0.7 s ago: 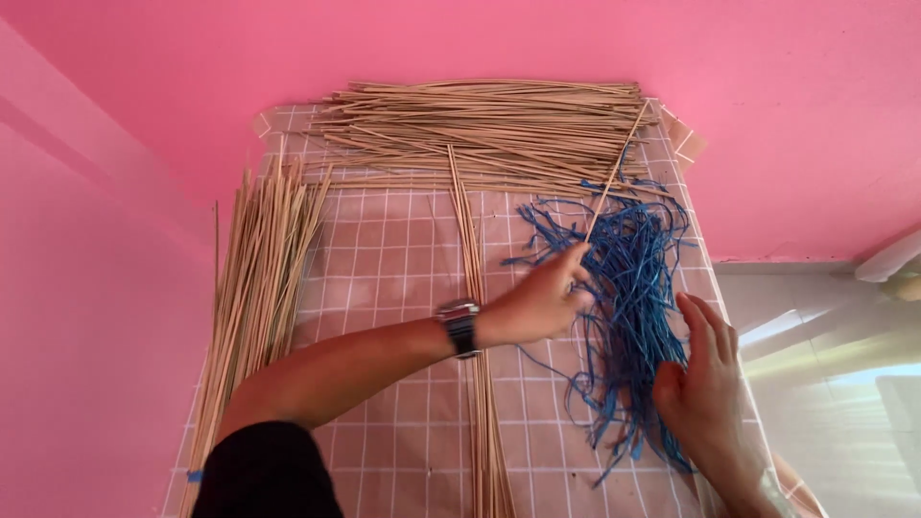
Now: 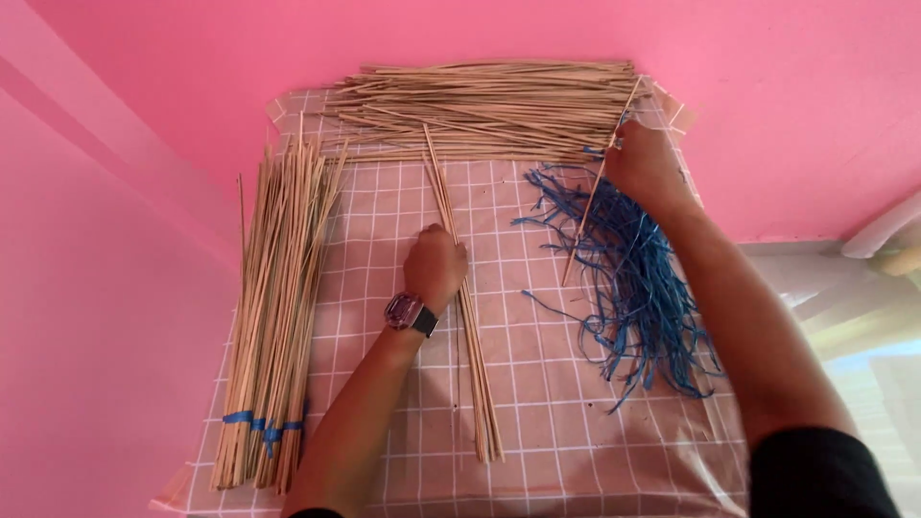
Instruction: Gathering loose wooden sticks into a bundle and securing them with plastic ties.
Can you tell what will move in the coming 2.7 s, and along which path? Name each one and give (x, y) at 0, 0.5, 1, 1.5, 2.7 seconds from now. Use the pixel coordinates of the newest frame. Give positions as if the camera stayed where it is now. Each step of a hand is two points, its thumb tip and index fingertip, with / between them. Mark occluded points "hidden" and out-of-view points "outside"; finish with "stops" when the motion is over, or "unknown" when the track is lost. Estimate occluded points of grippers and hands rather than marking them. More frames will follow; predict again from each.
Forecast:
left hand: (463, 250)/(444, 246) (473, 259)/(443, 246) (432, 220)/(426, 221) (188, 462)/(150, 513) (167, 493)/(174, 464)
right hand: (603, 144)/(612, 134) (604, 137)/(622, 124) (468, 251)/(472, 234) (831, 421)/(841, 412) (797, 467)/(809, 445)

